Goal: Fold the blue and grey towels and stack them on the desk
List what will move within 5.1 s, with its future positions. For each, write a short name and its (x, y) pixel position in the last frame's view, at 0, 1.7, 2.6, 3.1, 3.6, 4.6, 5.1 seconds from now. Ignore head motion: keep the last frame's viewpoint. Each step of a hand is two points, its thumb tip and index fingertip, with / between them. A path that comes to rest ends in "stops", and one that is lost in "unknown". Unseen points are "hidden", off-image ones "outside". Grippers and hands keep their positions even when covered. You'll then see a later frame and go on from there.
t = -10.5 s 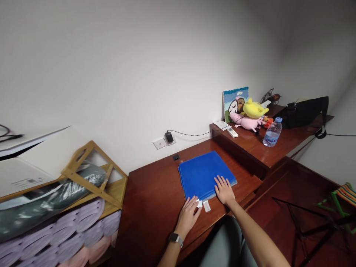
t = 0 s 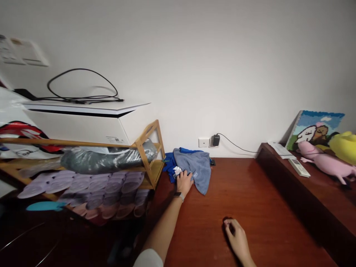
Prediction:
grey-blue towel: (196, 168) hidden (190, 156) (197, 168) (191, 180) hidden hidden
bright blue towels: (171, 163) hidden (176, 167) (183, 168) (170, 173) (176, 165) (183, 162)

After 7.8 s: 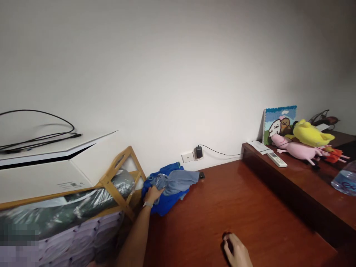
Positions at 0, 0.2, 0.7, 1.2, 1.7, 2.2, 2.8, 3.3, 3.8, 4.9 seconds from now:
grey-blue towel: (177, 180) (174, 179) (172, 169) outside outside outside (230, 217) (221, 244) (218, 255) hidden
bright blue towels: (166, 197) (169, 188) stops
left hand: (164, 184)/(158, 183) (161, 182)/(151, 180) (159, 155)/(161, 147) (190, 182)/(198, 180) (163, 178)/(169, 171) (144, 211)/(148, 207) (129, 230)/(134, 220) outside unknown
right hand: (225, 238)/(223, 240) (226, 239)/(223, 241) (226, 239)/(223, 241) (208, 255)/(213, 229) outside/(229, 262) (327, 232)/(316, 218) (306, 200)/(297, 192) (301, 249)/(294, 249) (306, 262)/(304, 266) unknown

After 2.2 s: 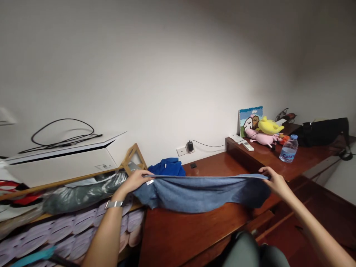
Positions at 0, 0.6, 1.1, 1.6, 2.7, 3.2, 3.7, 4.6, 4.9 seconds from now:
grey-blue towel: (201, 192) (201, 165) (204, 199) (205, 210) hidden (199, 206) stops
left hand: (154, 177)/(155, 178) (144, 191)/(146, 187) (155, 248)/(164, 242) unknown
right hand: (260, 177)/(258, 173) (248, 161)/(248, 160) (258, 201)/(256, 203) (261, 207)/(261, 211) unknown

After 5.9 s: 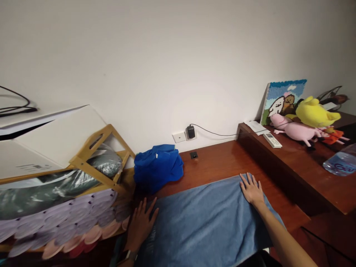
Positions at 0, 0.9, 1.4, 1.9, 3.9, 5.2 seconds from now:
grey-blue towel: (203, 224) (203, 224) (199, 216) (200, 228) outside outside
left hand: (156, 211)/(154, 198) (228, 228)/(231, 224) unknown
right hand: (241, 183)/(241, 174) (272, 206)/(268, 200) (251, 177)/(251, 175) (250, 171)/(252, 176) (174, 198)/(177, 190) outside/(348, 257)

